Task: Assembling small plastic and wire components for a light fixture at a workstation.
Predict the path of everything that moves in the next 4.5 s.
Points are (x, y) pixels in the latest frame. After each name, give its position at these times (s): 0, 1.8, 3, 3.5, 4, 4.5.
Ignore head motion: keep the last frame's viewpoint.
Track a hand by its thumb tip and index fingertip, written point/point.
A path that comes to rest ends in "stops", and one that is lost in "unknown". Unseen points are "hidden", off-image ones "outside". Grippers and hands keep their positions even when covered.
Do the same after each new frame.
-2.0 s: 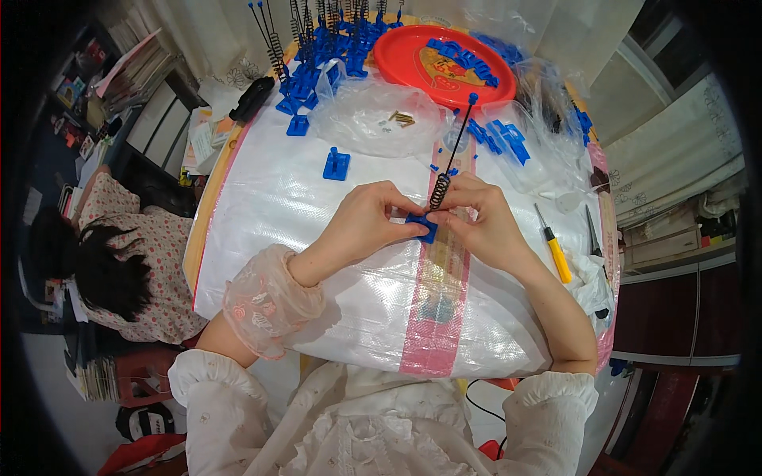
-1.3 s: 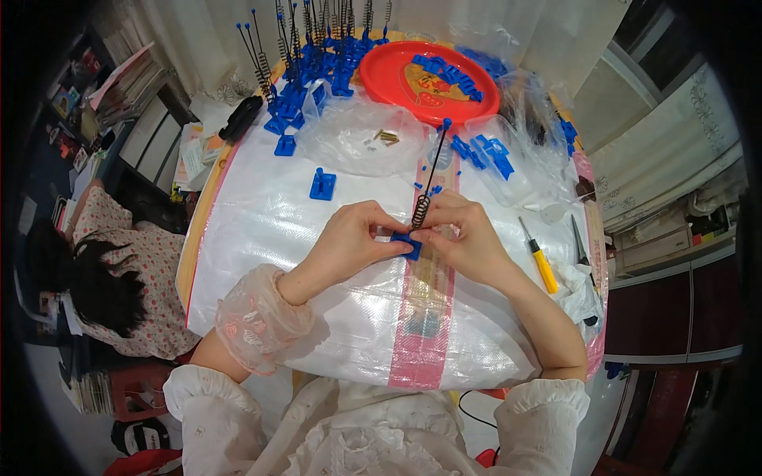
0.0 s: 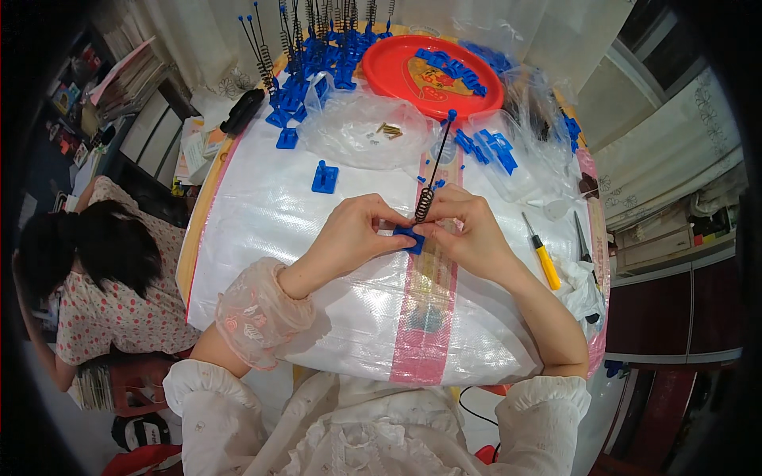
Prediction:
black spring wire with blue plastic base: (423, 207) (425, 207) (424, 208) (424, 208) (429, 198) (451, 193)
right hand: (423, 230)/(418, 221) (423, 232)/(419, 222) (424, 233)/(419, 222) (424, 233)/(420, 222) (427, 230)/(423, 216) (434, 218)/(429, 204)

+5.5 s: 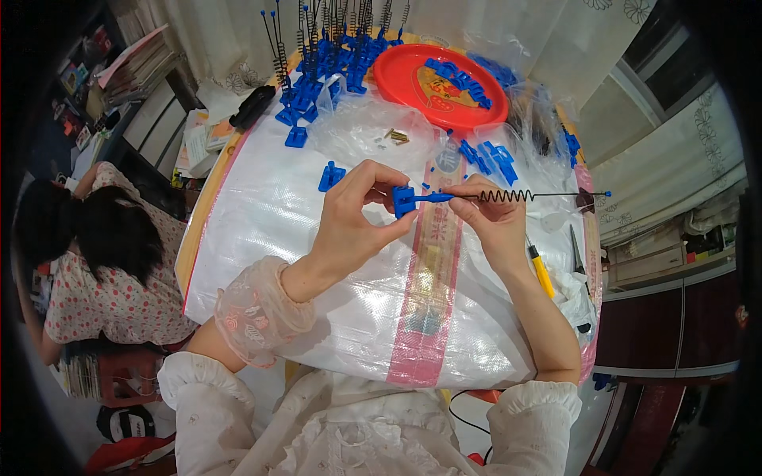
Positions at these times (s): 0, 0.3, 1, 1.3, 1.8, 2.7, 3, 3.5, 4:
black spring wire with blue plastic base: (488, 196) (488, 198) (492, 200) (493, 190) (478, 188) (441, 227) (437, 224) (436, 214) (436, 214)
left hand: (410, 213)/(405, 184) (409, 211)/(401, 184) (418, 213)/(394, 174) (418, 215)/(395, 176) (421, 222)/(416, 194) (413, 261)/(415, 234) (412, 260)/(418, 233) (411, 249)/(412, 234) (412, 249)/(413, 236)
right hand: (449, 204)/(445, 190) (448, 206)/(443, 191) (452, 207)/(448, 192) (456, 203)/(455, 192) (450, 210)/(451, 199) (432, 244)/(431, 231) (429, 243)/(429, 232) stops

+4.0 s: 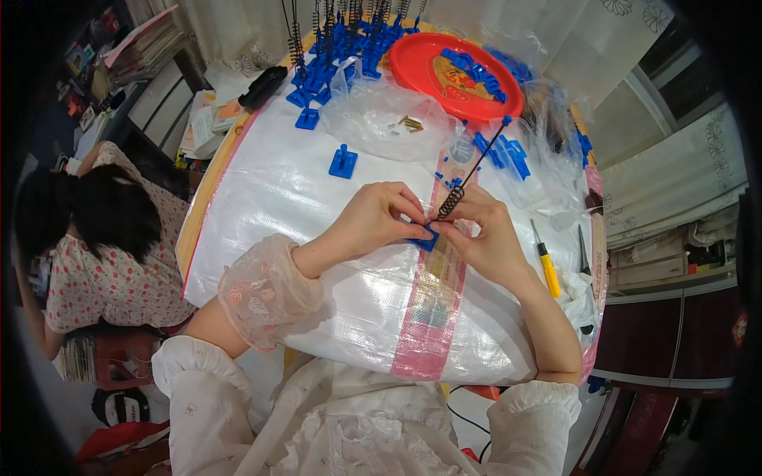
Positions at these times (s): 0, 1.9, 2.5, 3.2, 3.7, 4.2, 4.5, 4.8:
black spring wire with blue plastic base: (449, 205) (468, 193) (466, 194) (464, 191) stops

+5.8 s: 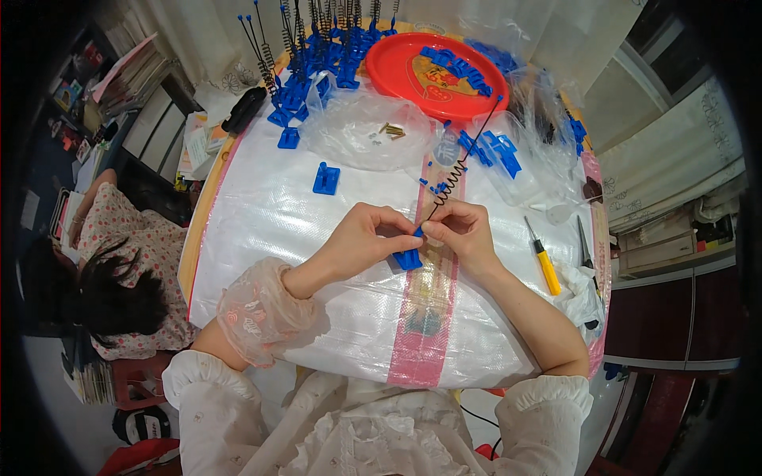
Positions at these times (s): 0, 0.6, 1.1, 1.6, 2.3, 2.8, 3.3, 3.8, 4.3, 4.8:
black spring wire with blue plastic base: (444, 192) (446, 196) (446, 198) (455, 201) (453, 201) (450, 198) (450, 197) (450, 198) (451, 202) (458, 216)

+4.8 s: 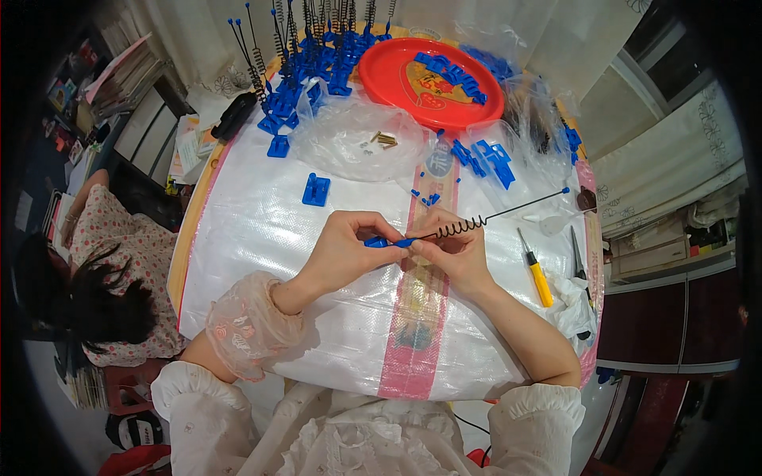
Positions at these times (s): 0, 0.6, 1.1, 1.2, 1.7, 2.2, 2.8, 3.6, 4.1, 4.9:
black spring wire with blue plastic base: (450, 228) (451, 229) (451, 231) (451, 230) (451, 231) (450, 230) (450, 218) (446, 216) (446, 218) (449, 212)

